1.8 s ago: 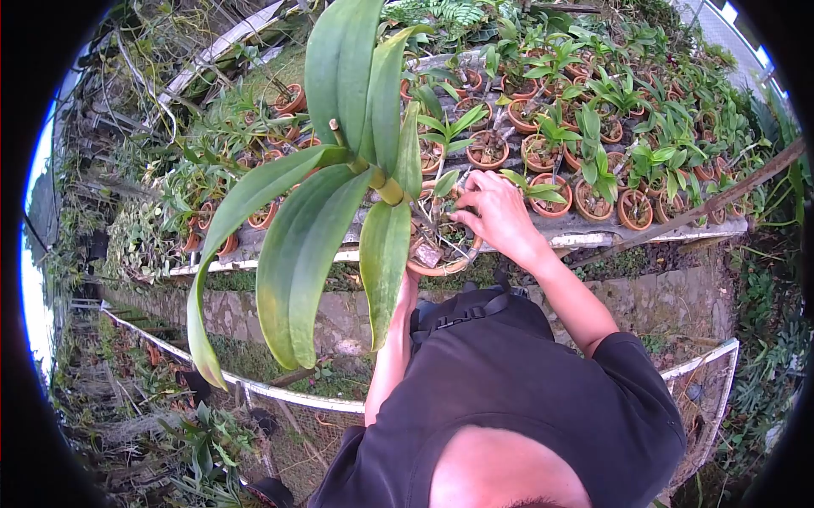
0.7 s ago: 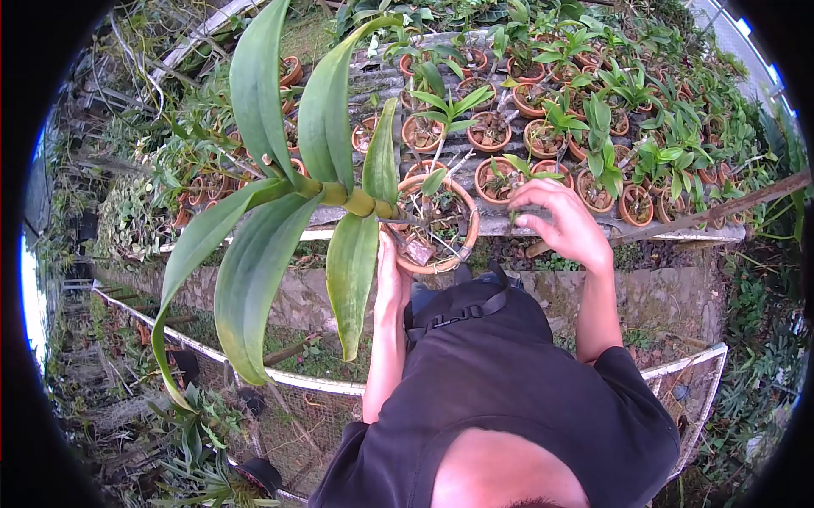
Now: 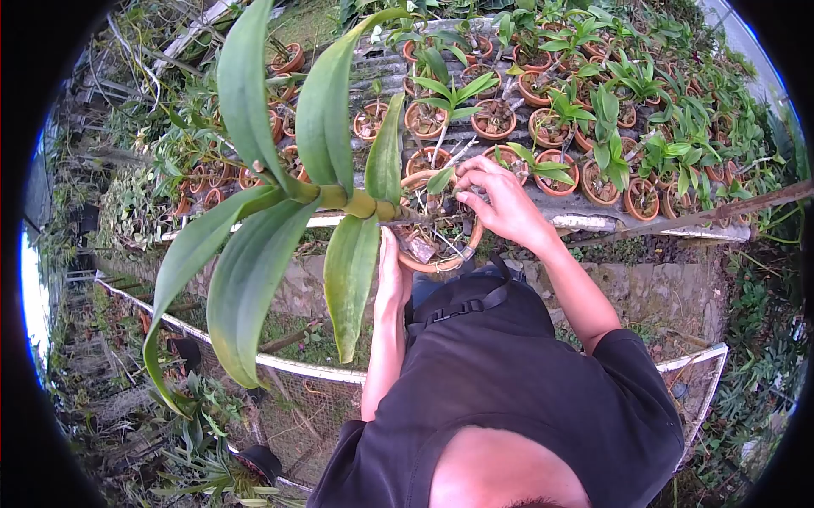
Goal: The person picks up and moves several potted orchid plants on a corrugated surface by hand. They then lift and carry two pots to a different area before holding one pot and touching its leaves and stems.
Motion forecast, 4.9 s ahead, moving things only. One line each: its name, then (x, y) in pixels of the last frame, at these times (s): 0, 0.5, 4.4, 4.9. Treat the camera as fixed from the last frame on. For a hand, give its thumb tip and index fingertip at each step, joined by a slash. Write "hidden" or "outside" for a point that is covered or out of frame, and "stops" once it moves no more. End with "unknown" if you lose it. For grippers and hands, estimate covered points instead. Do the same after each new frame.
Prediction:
right hand: (464, 196)/(464, 186) (523, 198)/(519, 187) (469, 215)/(471, 210) (474, 198)/(478, 194)

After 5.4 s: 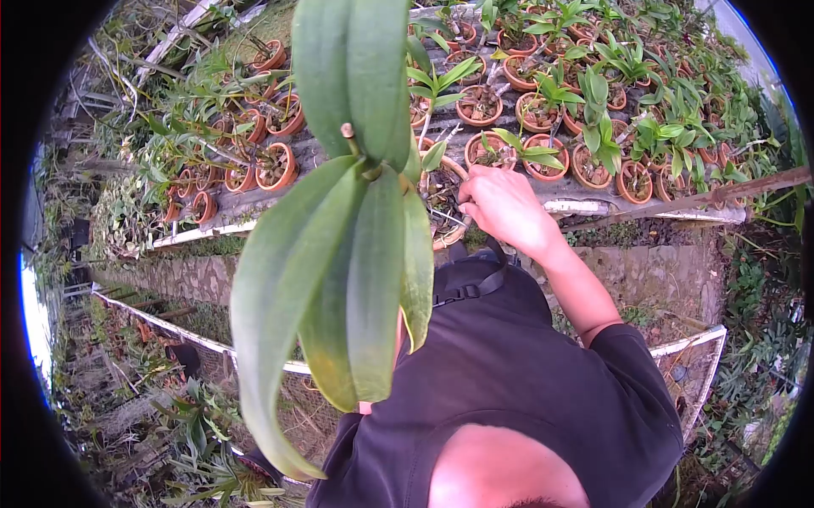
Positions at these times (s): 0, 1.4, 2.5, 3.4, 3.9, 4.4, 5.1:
terracotta pot with tall broad-leaved orchid: hidden hidden (418, 199) (437, 229) (428, 225) (436, 218) (440, 213)
right hand: (472, 207)/(475, 202) (459, 200)/(454, 197) (525, 207)/(524, 195) (436, 184)/(422, 169) (493, 170)/(492, 160) (473, 187)/(467, 177) (481, 167)/(477, 160)

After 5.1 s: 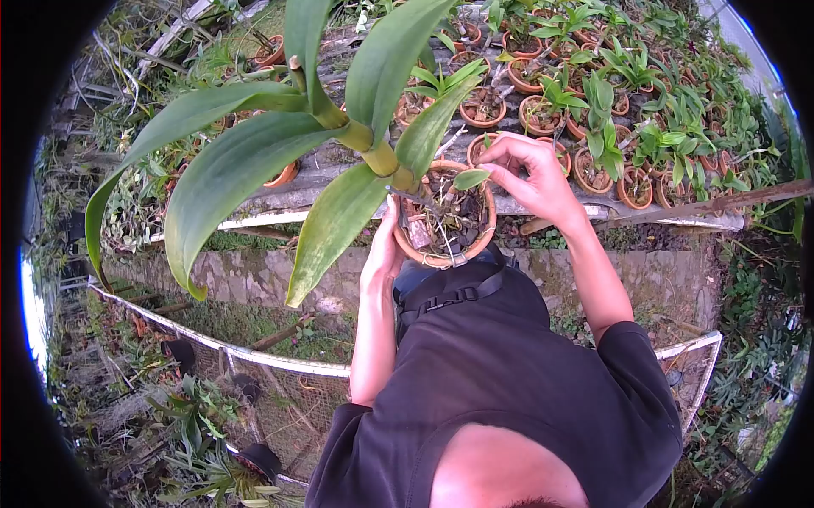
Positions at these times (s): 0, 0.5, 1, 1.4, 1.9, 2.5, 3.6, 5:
terracotta pot with tall broad-leaved orchid: (444, 215) (441, 213) (434, 210) (418, 204) (384, 208) (362, 197) hidden hidden
left hand: (388, 201)/(405, 193) (385, 205)/(400, 194) (382, 207)/(393, 194) (362, 199)/(379, 189) (349, 201)/(365, 193) (351, 217)/(358, 205) unknown
right hand: (490, 171)/(485, 164) (486, 189)/(488, 183) (514, 193)/(512, 187) (544, 253)/(542, 233) (399, 224)/(420, 195) (386, 196)/(389, 168) (370, 222)/(380, 221) (374, 119)/(381, 118)

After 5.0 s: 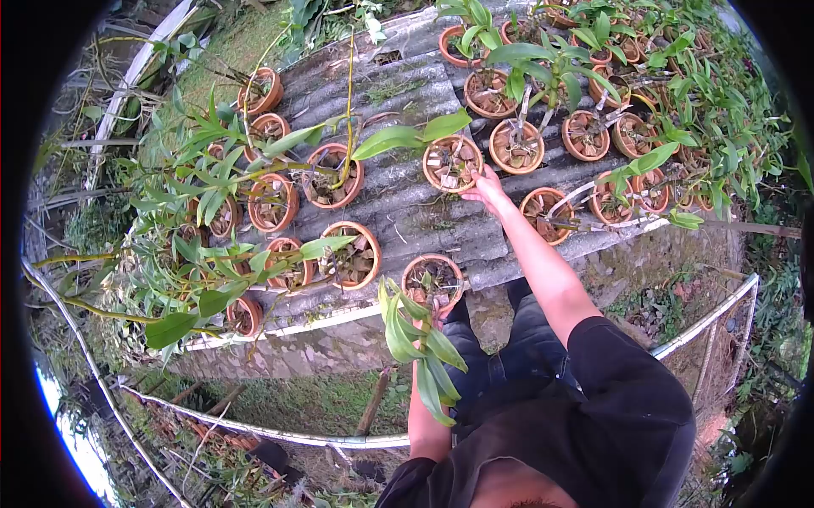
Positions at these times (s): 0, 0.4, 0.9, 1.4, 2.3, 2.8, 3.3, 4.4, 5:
terracotta pot with tall broad-leaved orchid: hidden hidden (447, 232) (461, 229) (472, 229) (475, 225) (472, 222) stops
right hand: (472, 170)/(473, 164) (474, 173)/(477, 165) (460, 162)/(463, 160) (462, 169)/(469, 165) (521, 260)/(516, 252) (572, 254)/(565, 252) (572, 256)/(564, 257) (602, 263)/(601, 268) (727, 154)/(722, 154)

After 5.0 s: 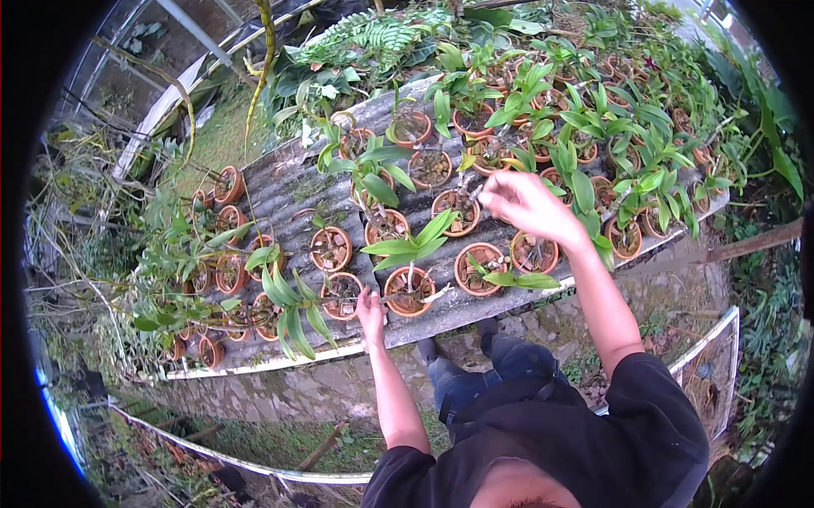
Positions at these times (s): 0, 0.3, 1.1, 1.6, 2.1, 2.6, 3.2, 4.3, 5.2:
left hand: (375, 292)/(368, 287) (372, 281)/(376, 278) (365, 277)/(370, 272) (369, 309)/(375, 303) (321, 277)/(329, 263) (280, 204)/(282, 197) (287, 153)/(296, 153) (332, 169)/(337, 166) (349, 157)/(352, 155)
right hand: (482, 202)/(490, 203) (432, 137)/(439, 133) (454, 263)/(454, 249) (444, 341)/(445, 323) (434, 242)/(433, 231) (420, 139)/(425, 137) (436, 104)/(439, 108) (427, 112)/(430, 123) (422, 126)/(423, 124)

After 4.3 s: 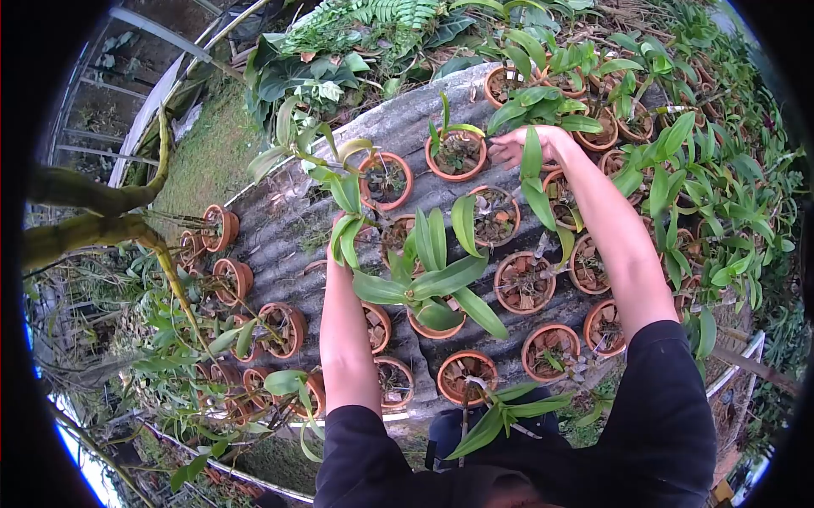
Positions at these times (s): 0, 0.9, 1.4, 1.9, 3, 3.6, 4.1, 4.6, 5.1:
terracotta pot with long-caned, pale-leaved orchid: (384, 180) (381, 179) (329, 150) (294, 154) (355, 135) (537, 314) (637, 389) (665, 433) (626, 474)
terracotta pot with short narrow-leaved orchid: (455, 154) (453, 151) (448, 111) (443, 145) (471, 71) (687, 194) (741, 339) (744, 398) (664, 472)
left hand: (349, 216)/(355, 209) (370, 198)/(375, 192) (308, 176)/(312, 169) (285, 183)/(284, 179) (325, 172)/(338, 175) (460, 360)/(467, 325) (592, 424)/(584, 398) (628, 462)/(636, 443) (599, 486)/(607, 479)
right hand: (492, 145)/(491, 153) (474, 151)/(472, 145) (479, 113)/(476, 110) (473, 142)/(472, 136) (519, 76)/(515, 81) (720, 216)/(701, 208) (756, 350)/(746, 329) (745, 407)/(742, 393) (656, 487)/(660, 473)

